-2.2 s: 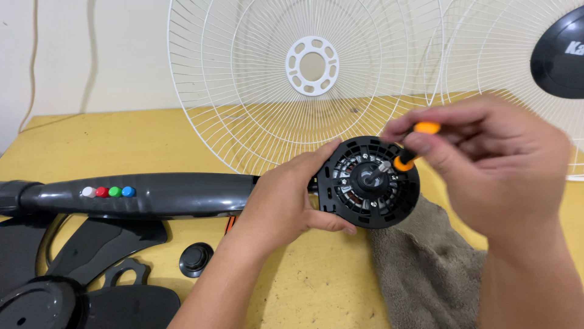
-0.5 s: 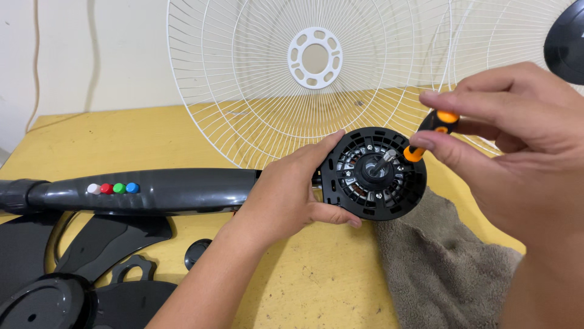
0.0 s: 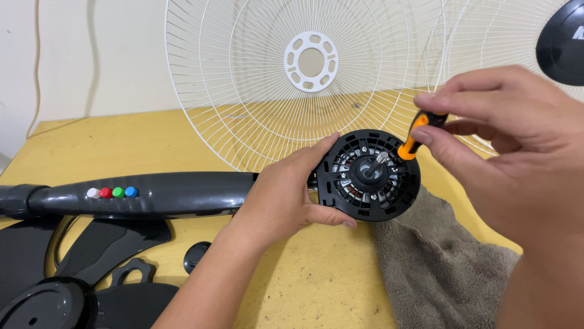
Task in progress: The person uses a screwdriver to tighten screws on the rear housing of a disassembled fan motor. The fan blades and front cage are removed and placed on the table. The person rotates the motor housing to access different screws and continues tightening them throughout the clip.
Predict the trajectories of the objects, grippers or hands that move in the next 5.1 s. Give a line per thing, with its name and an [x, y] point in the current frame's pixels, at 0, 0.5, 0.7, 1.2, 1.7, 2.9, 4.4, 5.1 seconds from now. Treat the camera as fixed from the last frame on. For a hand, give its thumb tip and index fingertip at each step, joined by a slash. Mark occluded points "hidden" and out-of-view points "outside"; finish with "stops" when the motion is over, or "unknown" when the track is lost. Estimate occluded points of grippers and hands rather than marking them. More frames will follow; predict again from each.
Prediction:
orange and black screwdriver: [418, 133] [419, 133] [418, 134] [491, 116] [441, 237] hidden [454, 187] [489, 183]
black fan motor with stand column: [366, 175] [367, 176] [367, 178] [368, 183] [377, 209] [376, 218] [375, 205] [377, 202]
left hand: [353, 234]/[334, 136] [355, 233]/[335, 135] [355, 234]/[336, 137] [353, 241]/[336, 141] [358, 263]/[347, 160] [277, 205]/[284, 208] [330, 216]/[291, 192] [323, 205]/[288, 195]
right hand: [417, 126]/[421, 90] [420, 134]/[416, 97] [420, 134]/[424, 99] [505, 99]/[509, 61] [427, 178]/[396, 178] [417, 193]/[391, 177] [464, 170]/[463, 143] [530, 159]/[525, 138]

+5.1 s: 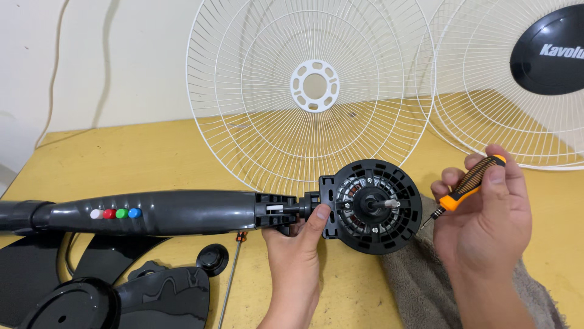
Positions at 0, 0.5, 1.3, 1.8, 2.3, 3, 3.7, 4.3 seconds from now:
orange and black screwdriver: [465, 186] [447, 194] [383, 192] [385, 194] [391, 192] [397, 191] [401, 203] [401, 207]
black fan motor with stand column: [370, 206] [367, 199] [365, 199] [370, 190] [370, 189] [369, 192] [374, 194] [375, 196]
left hand: [323, 210]/[288, 201] [330, 215]/[290, 203] [329, 212]/[289, 198] [333, 205]/[292, 202] [332, 205]/[293, 201] [337, 215]/[294, 198] [334, 211]/[297, 200] [336, 210]/[298, 207]
right hand: [498, 168]/[494, 150] [471, 200]/[484, 177] [394, 205]/[392, 168] [378, 190]/[412, 179] [389, 216]/[384, 176] [402, 212]/[428, 192] [411, 238]/[410, 206] [428, 236]/[431, 206]

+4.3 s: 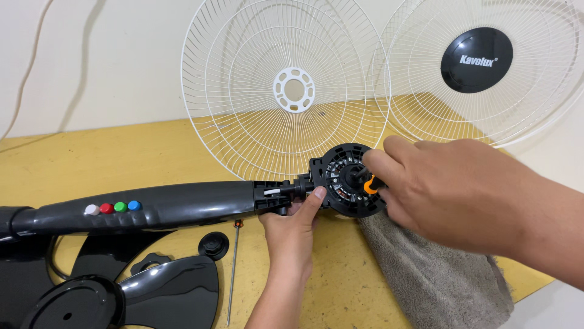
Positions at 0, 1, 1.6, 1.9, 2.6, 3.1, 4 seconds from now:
orange and black screwdriver: [373, 183] [370, 166] [352, 162] [355, 165] [359, 162] [359, 162] [346, 166]
right hand: [398, 196]/[398, 175] [374, 178]/[371, 151] [354, 172]/[354, 148] [355, 175]/[356, 150] [357, 155]/[381, 154] [359, 157]/[379, 154] [344, 159]/[368, 150]

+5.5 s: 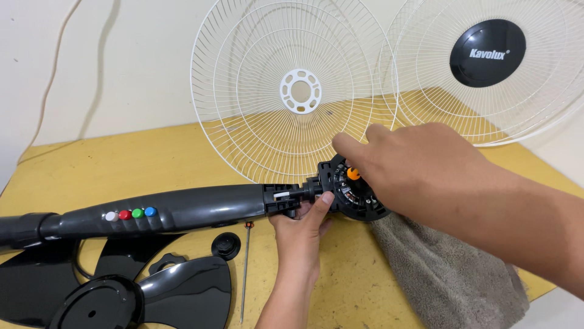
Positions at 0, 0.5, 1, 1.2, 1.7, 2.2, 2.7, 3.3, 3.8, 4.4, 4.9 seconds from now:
orange and black screwdriver: [354, 172] [359, 175] [355, 176] [353, 176] [363, 174] [347, 177] [361, 165] [378, 151] [374, 153] [375, 154] [379, 146]
black fan motor with stand column: [354, 186] [358, 186] [356, 185] [351, 186] [358, 184] [353, 191] [344, 193] [359, 186] stops
right hand: [381, 175]/[376, 160] [366, 179]/[385, 162] [360, 175]/[380, 163] [362, 185]/[373, 164] [372, 190]/[393, 174] [368, 181]/[363, 167] [340, 176]/[369, 178] [373, 150]/[397, 152] [376, 160]/[387, 148] [380, 152]/[415, 146] [380, 149]/[403, 134]

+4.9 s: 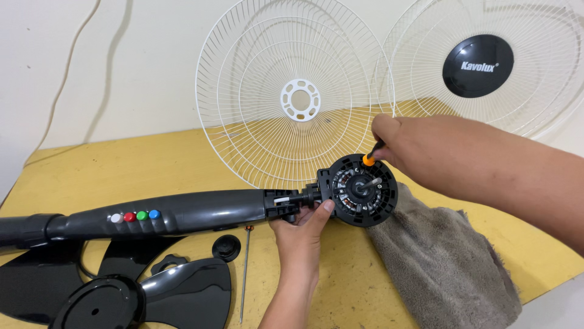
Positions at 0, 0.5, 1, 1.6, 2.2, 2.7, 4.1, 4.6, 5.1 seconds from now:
orange and black screwdriver: [373, 153] [371, 151] [374, 154] [368, 159] [371, 159] [372, 158] [361, 163] [359, 165] [381, 171]
right hand: [374, 156]/[396, 142] [377, 157]/[392, 139] [391, 163]/[394, 141] [374, 155]/[385, 137] [374, 153]/[404, 147] [378, 148]/[406, 156] [390, 168]/[377, 153] [384, 171]/[383, 160] [369, 168]/[393, 167]

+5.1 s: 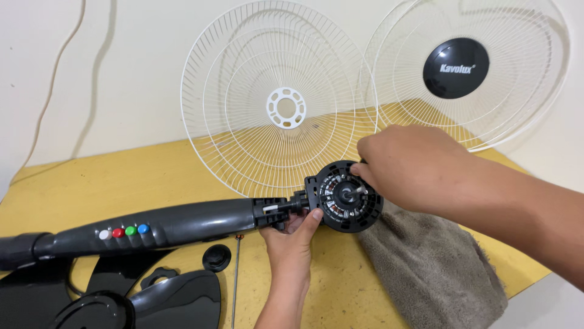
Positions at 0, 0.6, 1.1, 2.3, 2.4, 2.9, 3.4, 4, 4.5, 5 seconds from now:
orange and black screwdriver: [367, 174] [395, 181] [386, 186] [374, 174] [379, 173] [382, 176] [385, 176] [390, 169] [379, 178] [379, 186]
right hand: [355, 172]/[379, 169] [402, 193]/[404, 183] [397, 201]/[399, 187] [380, 187]/[375, 166] [392, 180]/[380, 158] [395, 178]/[398, 170] [390, 185]/[425, 178] [413, 173]/[416, 164] [399, 193]/[387, 178] [408, 190]/[391, 183]

